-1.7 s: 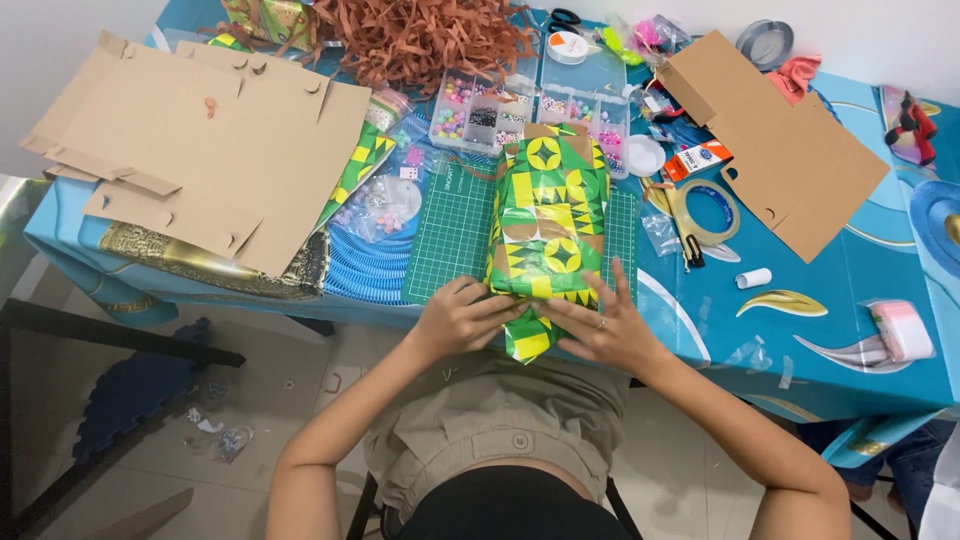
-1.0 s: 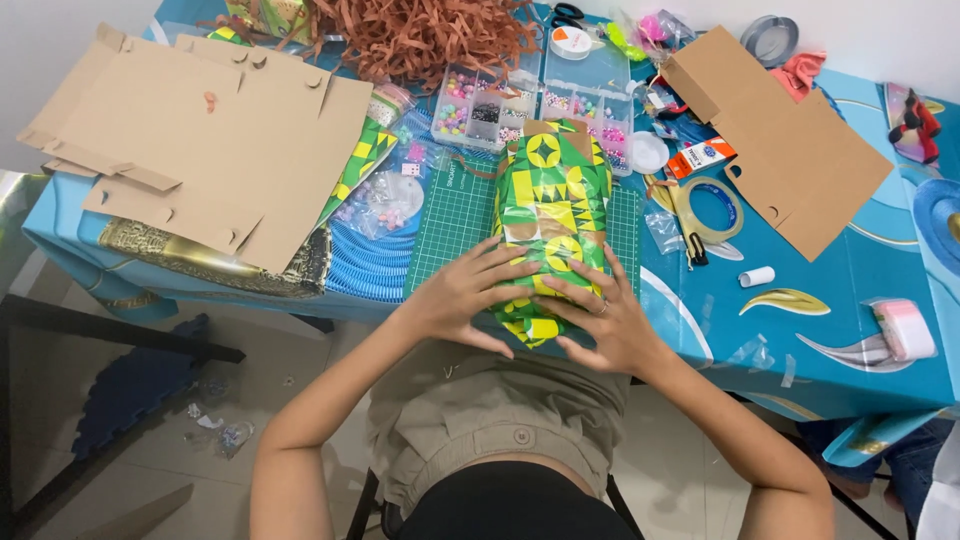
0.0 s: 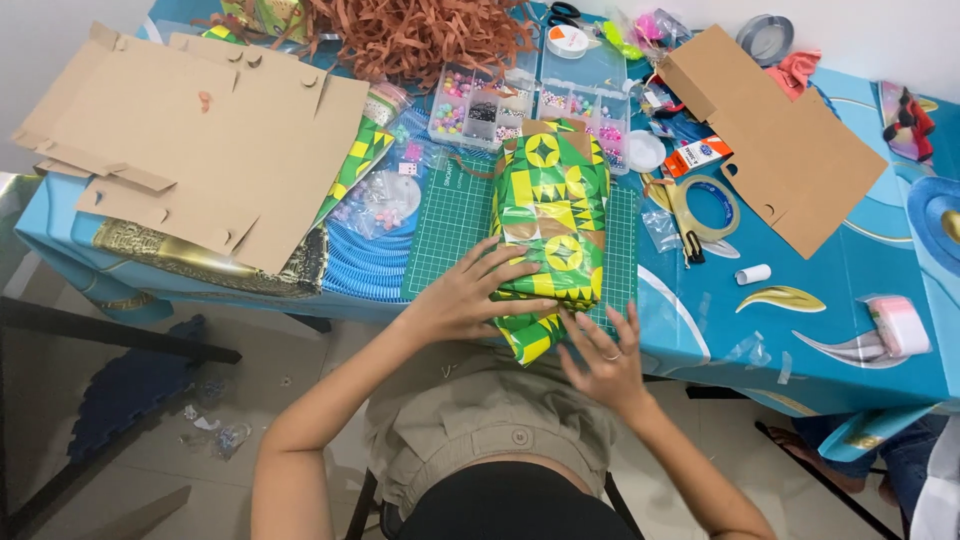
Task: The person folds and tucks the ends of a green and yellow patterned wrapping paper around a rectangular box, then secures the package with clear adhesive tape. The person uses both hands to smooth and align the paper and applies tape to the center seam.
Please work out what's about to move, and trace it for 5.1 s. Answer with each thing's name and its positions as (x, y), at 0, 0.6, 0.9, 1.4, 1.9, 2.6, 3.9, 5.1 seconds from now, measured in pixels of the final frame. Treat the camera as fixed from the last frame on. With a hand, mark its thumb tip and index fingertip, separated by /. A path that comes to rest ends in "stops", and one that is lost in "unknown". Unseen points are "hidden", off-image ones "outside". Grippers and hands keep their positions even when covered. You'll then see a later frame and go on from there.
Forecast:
left hand: (525, 328)/(552, 308) (522, 333)/(544, 316) (524, 333)/(540, 312) (515, 327)/(539, 324) (512, 370)/(534, 327) (515, 325)/(540, 311) (529, 312)/(536, 304) (532, 306)/(537, 292)
right hand: (560, 343)/(554, 320) (567, 344)/(562, 322) (559, 326)/(561, 319) (565, 325)/(567, 330) (562, 334)/(566, 336) (568, 310)/(572, 309) (550, 308)/(558, 306) (552, 302)/(554, 306)

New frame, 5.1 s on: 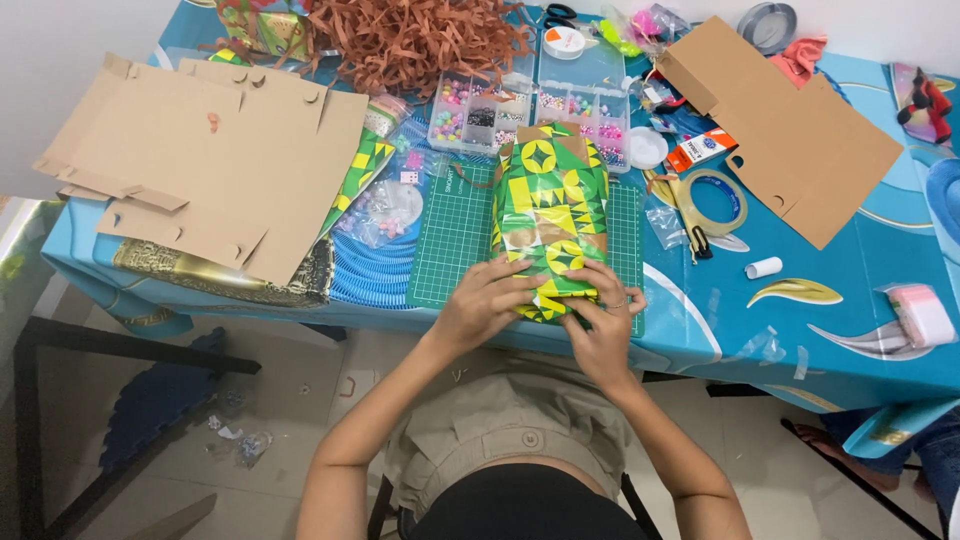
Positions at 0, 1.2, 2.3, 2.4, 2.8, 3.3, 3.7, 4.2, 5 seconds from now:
left hand: (537, 306)/(541, 291) (550, 301)/(546, 269) (548, 270)/(533, 274) (547, 266)/(533, 273) (536, 251)/(539, 251) (512, 310)/(536, 265) (488, 304)/(468, 290) (503, 294)/(479, 292) (483, 233)/(501, 204)
right hand: (558, 301)/(559, 305) (560, 292)/(558, 314) (566, 315)/(562, 294) (556, 310)/(554, 288) (540, 298)/(531, 280) (542, 310)/(535, 281) stops

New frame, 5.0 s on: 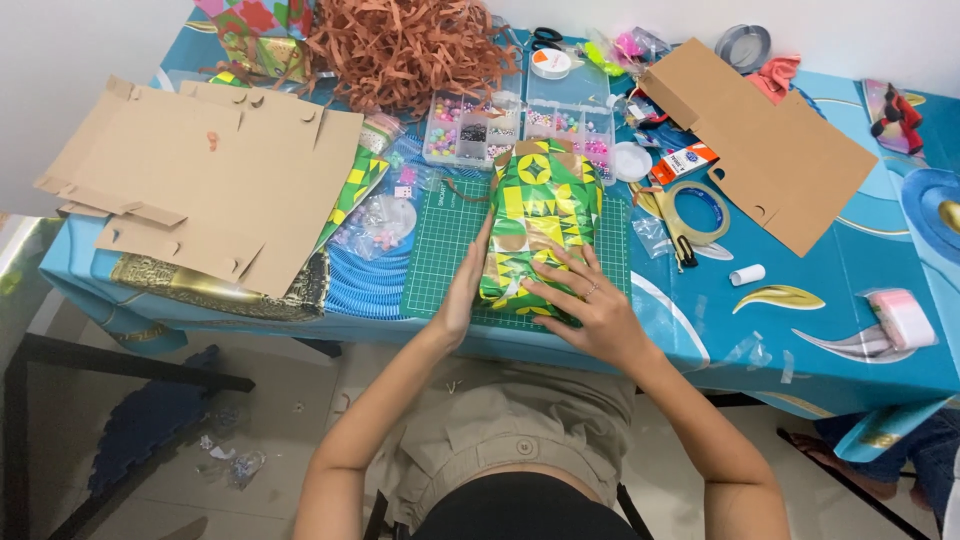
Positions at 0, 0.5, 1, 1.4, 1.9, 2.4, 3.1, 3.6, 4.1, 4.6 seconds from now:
roll of clear adhesive tape: (694, 213) (694, 213) (694, 213) (694, 213) (697, 215) (617, 309) (625, 320) (598, 333) (594, 349) (610, 374)
left hand: (472, 241)/(490, 214) (471, 192)/(489, 178) (537, 284)/(546, 276) (529, 291)/(540, 272) (531, 277)/(540, 260) (526, 279)/(537, 267) (511, 299)/(535, 296) (545, 346)/(540, 298) (553, 338)/(557, 337) (568, 335)/(564, 347)
right hand: (529, 316)/(522, 290) (526, 311)/(517, 286) (528, 314)/(522, 292) (604, 286)/(580, 255) (693, 223)/(695, 223) (650, 356)/(630, 337) (648, 374)/(637, 344) (622, 386)/(608, 357) (616, 409)/(602, 374) (660, 418)/(634, 405)

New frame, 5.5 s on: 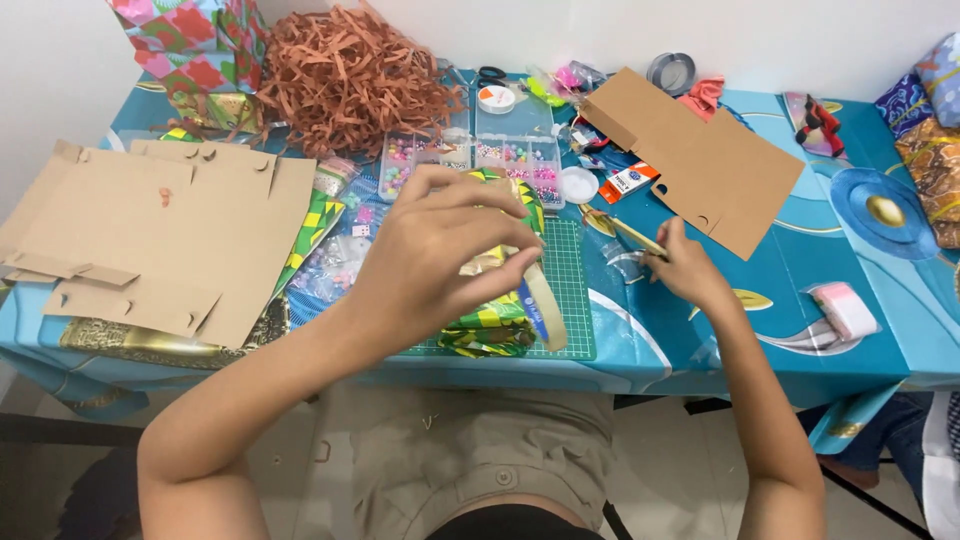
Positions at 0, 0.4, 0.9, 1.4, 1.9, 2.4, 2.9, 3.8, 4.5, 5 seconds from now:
roll of clear adhesive tape: (540, 305) (496, 284) (476, 293) (516, 318) (493, 278) (480, 289) (472, 296) (481, 300) (477, 284) (480, 279)
yellow utility knife: (638, 239) (663, 227) (661, 212) (621, 248) (613, 273) (573, 292) (566, 289) (576, 285) (552, 268) (542, 261)
left hand: (537, 251)/(527, 256) (514, 234)/(511, 233) (502, 236)/(495, 239) (542, 274)/(530, 275) (510, 236)/(497, 239) (482, 226)/(468, 246) (487, 239)/(473, 255) (507, 272)/(485, 281) (503, 281)/(513, 224) (497, 261)/(494, 219)
right hand: (645, 254)/(658, 246) (672, 240)/(649, 224) (663, 225)/(660, 186) (646, 258)/(628, 224) (644, 269)/(617, 250) (584, 300)/(571, 269) (573, 296)/(557, 266) (584, 292)/(576, 264) (572, 266)/(552, 255) (561, 256)/(542, 246)

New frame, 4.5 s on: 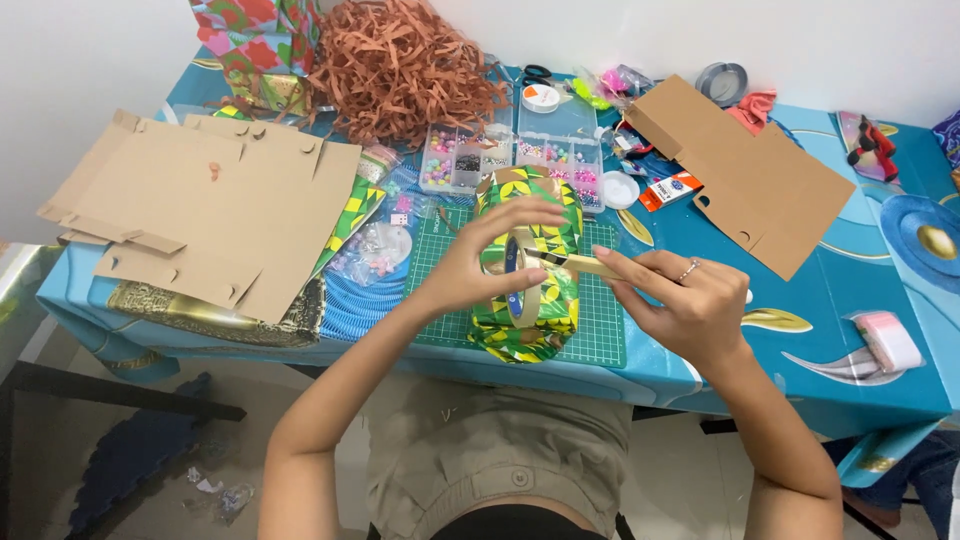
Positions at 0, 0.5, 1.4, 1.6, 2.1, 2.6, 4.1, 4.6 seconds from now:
roll of clear adhesive tape: (522, 278) (519, 274) (482, 262) (484, 265) (527, 312) (519, 328) (518, 342) (522, 346)
yellow utility knife: (600, 267) (590, 260) (883, 148) (667, 246) (653, 263) stops
left hand: (549, 277)/(563, 220) (539, 257)/(538, 216) (498, 254)/(460, 202) (517, 278)/(458, 200) (571, 366)/(538, 273) (554, 374)/(530, 295) (547, 383)/(530, 312) (550, 388)/(534, 312)
right hand: (617, 268)/(599, 254) (607, 257)/(588, 245) (799, 173)/(831, 146) (681, 258)/(680, 242) (580, 334)/(596, 312) (573, 338)/(581, 329) (546, 343)/(544, 346) (556, 342)/(557, 360)

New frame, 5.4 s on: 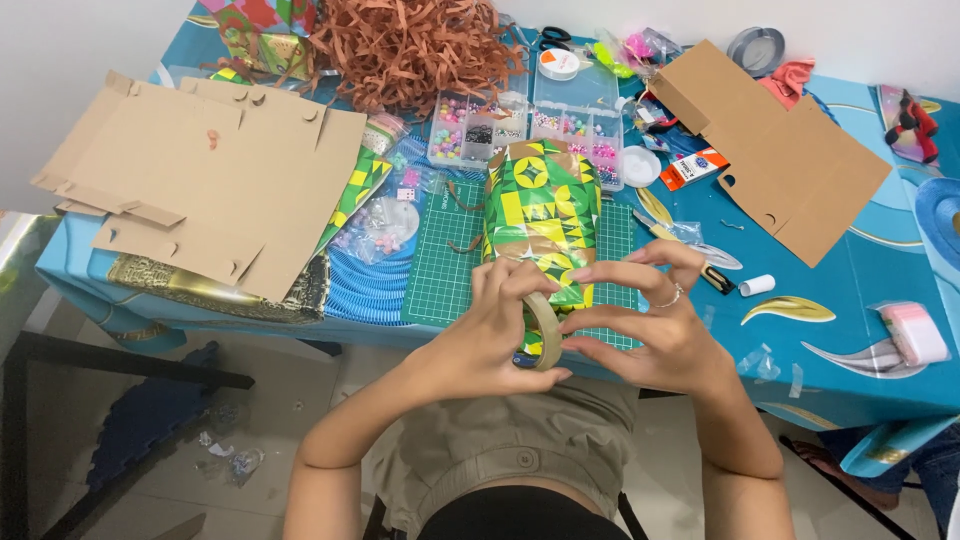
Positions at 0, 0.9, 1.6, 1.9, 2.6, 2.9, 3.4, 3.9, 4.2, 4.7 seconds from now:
roll of clear adhesive tape: (535, 330) (532, 336) (497, 325) (503, 326) (510, 331) (517, 342) (527, 360) (529, 365) (526, 359) (486, 321)
left hand: (558, 372)/(557, 296) (559, 374)/(545, 292) (532, 363)/(497, 280) (535, 365)/(504, 283) (541, 369)/(513, 290) (543, 386)/(525, 301) (551, 408)/(547, 322) (556, 407)/(560, 331) (553, 399)/(555, 321) (518, 355)/(492, 274)
right hand: (564, 334)/(565, 333) (565, 337)/(566, 337) (542, 333)/(537, 335) (542, 327)/(538, 332) (537, 337)/(551, 329) (538, 340)/(545, 340) (548, 311)/(552, 314) (614, 354)/(603, 337) (553, 361)/(552, 353) (622, 382)/(639, 369)

